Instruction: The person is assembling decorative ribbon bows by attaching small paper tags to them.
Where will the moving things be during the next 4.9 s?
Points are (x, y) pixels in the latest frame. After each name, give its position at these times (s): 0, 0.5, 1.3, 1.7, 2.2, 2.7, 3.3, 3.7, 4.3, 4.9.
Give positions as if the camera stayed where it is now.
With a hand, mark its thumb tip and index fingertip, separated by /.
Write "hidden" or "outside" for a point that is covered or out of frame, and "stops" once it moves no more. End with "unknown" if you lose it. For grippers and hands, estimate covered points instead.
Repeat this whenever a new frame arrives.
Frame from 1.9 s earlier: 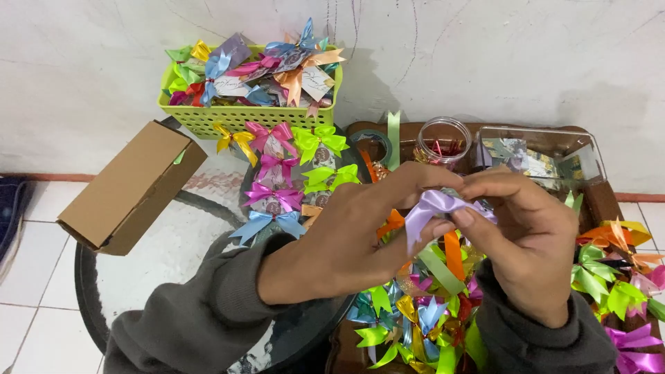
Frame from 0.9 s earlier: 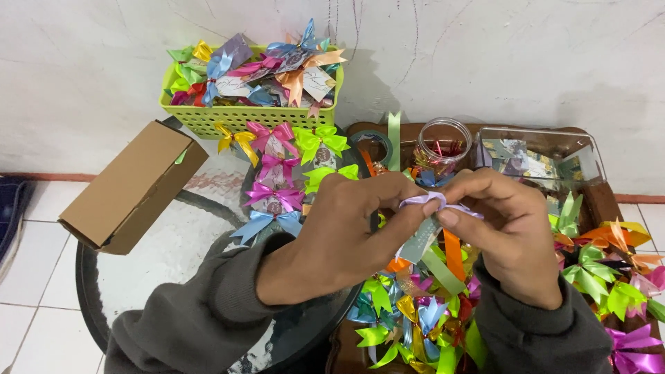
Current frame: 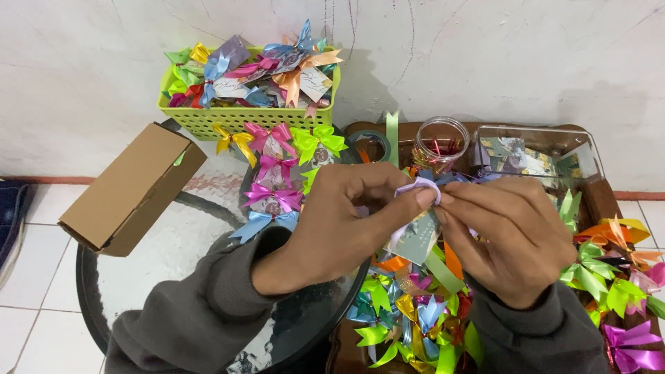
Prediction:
lavender ribbon bow with tag: (428, 196) (441, 204) (452, 204) (453, 212) (458, 215) (449, 211) (452, 216) (441, 209) (443, 206) (418, 203)
left hand: (416, 202)/(418, 215) (424, 204)/(436, 205) (432, 216)/(442, 200) (430, 218)/(449, 199) (427, 229)/(443, 201) (430, 214)/(444, 194) (434, 229)/(446, 196) (451, 240)/(451, 196) (426, 218)/(433, 185) (423, 201)/(423, 201)
right hand: (436, 207)/(444, 202) (440, 206)/(452, 200) (458, 209)/(463, 198) (459, 212)/(462, 205) (468, 212)/(463, 206) (476, 204)/(481, 197) (461, 212)/(462, 207) (457, 207)/(457, 205) (455, 209)/(457, 187) (442, 208)/(441, 177)

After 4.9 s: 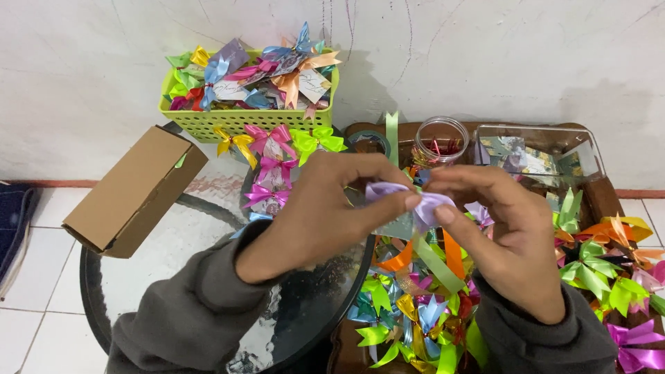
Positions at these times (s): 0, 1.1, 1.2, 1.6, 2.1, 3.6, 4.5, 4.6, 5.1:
lavender ribbon bow with tag: (414, 202) (322, 224) (322, 227) (324, 233) (323, 234) (309, 228) stops
left hand: (418, 200)/(419, 199) (326, 211)/(323, 214) (327, 215)/(327, 216) (327, 223)/(324, 227) (322, 222)/(323, 228) (389, 295)/(394, 289) stops
right hand: (438, 207)/(437, 175) (507, 193)/(501, 172) (520, 189)/(515, 167) (584, 187)/(573, 162) (599, 175)/(578, 155) (531, 172)/(544, 157) (556, 151)/(570, 148) stops

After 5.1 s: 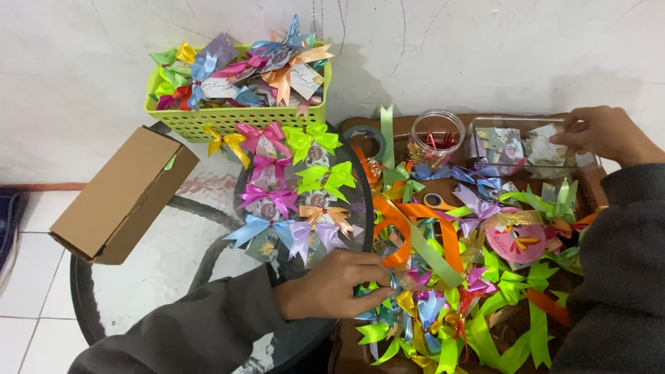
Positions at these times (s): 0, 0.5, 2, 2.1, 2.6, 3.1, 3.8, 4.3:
white paper tag: (551, 143) (555, 145) (384, 240) (385, 242) (373, 250) (377, 254) (373, 257) (370, 257)
left hand: (392, 293)/(393, 289) (391, 293)/(394, 290) (379, 245)/(379, 253) (377, 246)/(377, 249) (371, 253)/(357, 256) (377, 251)/(380, 241) (377, 248)/(373, 252) (373, 247)/(371, 248)
right hand: (549, 140)/(566, 138) (553, 134)/(572, 139) (389, 270)/(390, 250) (403, 248)/(405, 229) (458, 196)/(447, 173) (444, 195)/(436, 174) (440, 194)/(434, 173) (436, 192)/(443, 185)

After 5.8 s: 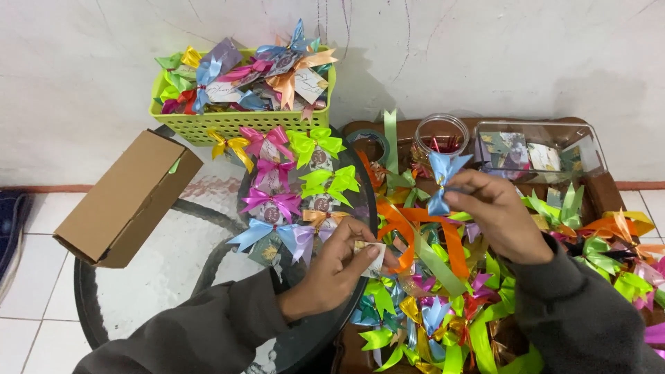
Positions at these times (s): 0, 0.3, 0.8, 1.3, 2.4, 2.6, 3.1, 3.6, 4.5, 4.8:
white paper tag: (370, 258) (372, 248) (408, 214) (405, 218) (398, 199) (402, 201) (417, 208) (436, 197) (474, 176) (463, 184)
light blue ribbon bow: (444, 184) (454, 191) (499, 180) (497, 197) (501, 182) (502, 183) (503, 188) (514, 183) (515, 184) (520, 185)
left hand: (374, 253)/(377, 243) (371, 237)/(394, 231) (466, 220)/(473, 195) (455, 213)/(455, 210) (450, 199)/(462, 192) (469, 203)/(465, 203) (469, 205)/(476, 199) (453, 185)/(495, 175) (458, 194)/(477, 166) (463, 203)/(478, 179)
right hand: (451, 198)/(444, 197) (458, 212)/(454, 202) (478, 228)/(488, 208) (464, 228)/(485, 224) (473, 212)/(468, 198) (461, 217)/(458, 208) (466, 220)/(471, 198) (488, 210)/(485, 194) (472, 207)/(485, 204) (472, 207)/(483, 202)

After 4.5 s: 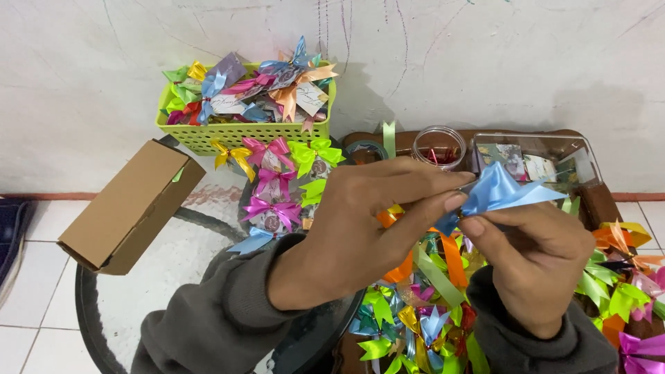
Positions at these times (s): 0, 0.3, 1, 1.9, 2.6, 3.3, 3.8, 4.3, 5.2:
white paper tag: (464, 187) (454, 194) (441, 207) (471, 188) (476, 186) hidden hidden hidden (432, 223)
light blue ribbon bow: (492, 195) (493, 195) (489, 198) (499, 183) (505, 183) (488, 179) (462, 172) (457, 170) (434, 185)
left hand: (449, 204)/(468, 178) (454, 213)/(469, 190) (450, 209)/(451, 206) (450, 208)/(466, 184) (448, 210)/(470, 176) (454, 204)/(474, 184) (441, 185)/(450, 181) (438, 181)/(445, 175) (417, 178)/(411, 192)
right hand: (466, 218)/(478, 215) (466, 217)/(476, 212) (466, 219)/(479, 213) (492, 210)/(499, 206) (503, 210)/(501, 212) (483, 206)/(483, 200) (456, 195)/(473, 159) (450, 190)/(459, 178) (431, 195)/(435, 200)

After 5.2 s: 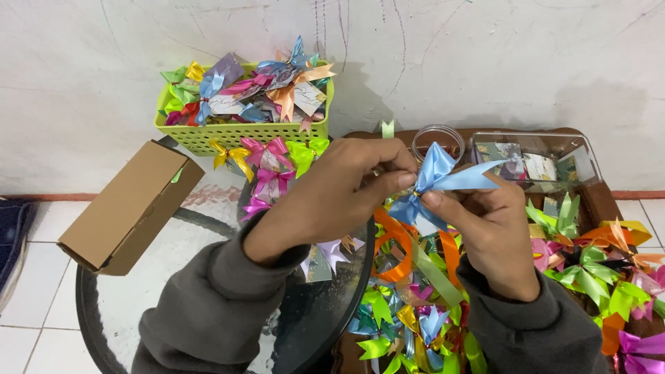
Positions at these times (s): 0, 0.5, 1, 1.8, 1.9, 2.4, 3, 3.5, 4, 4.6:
white paper tag: (429, 222) (436, 211) (455, 203) (458, 195) (458, 195) (454, 189) (446, 191) (449, 187) (445, 191) (404, 200)
light blue ribbon bow: (431, 184) (431, 181) (442, 179) (449, 173) (449, 173) (447, 167) (447, 168) (443, 164) (438, 167) (400, 179)
left hand: (413, 177)/(408, 191) (413, 176)/(401, 188) (414, 184)/(405, 186) (425, 189)/(421, 196) (422, 189)/(419, 193) (434, 185)/(420, 187) (425, 170)/(413, 170) (425, 176)/(424, 171) (417, 173)/(409, 173) (376, 178)/(368, 183)
right hand: (429, 194)/(433, 199) (428, 191)/(449, 225) (424, 198)/(428, 193) (434, 195)/(434, 194) (433, 193)/(433, 196) (436, 192)/(434, 188) (432, 194)/(431, 179) (435, 187)/(430, 181) (430, 190)/(424, 172) (418, 206)/(410, 172)

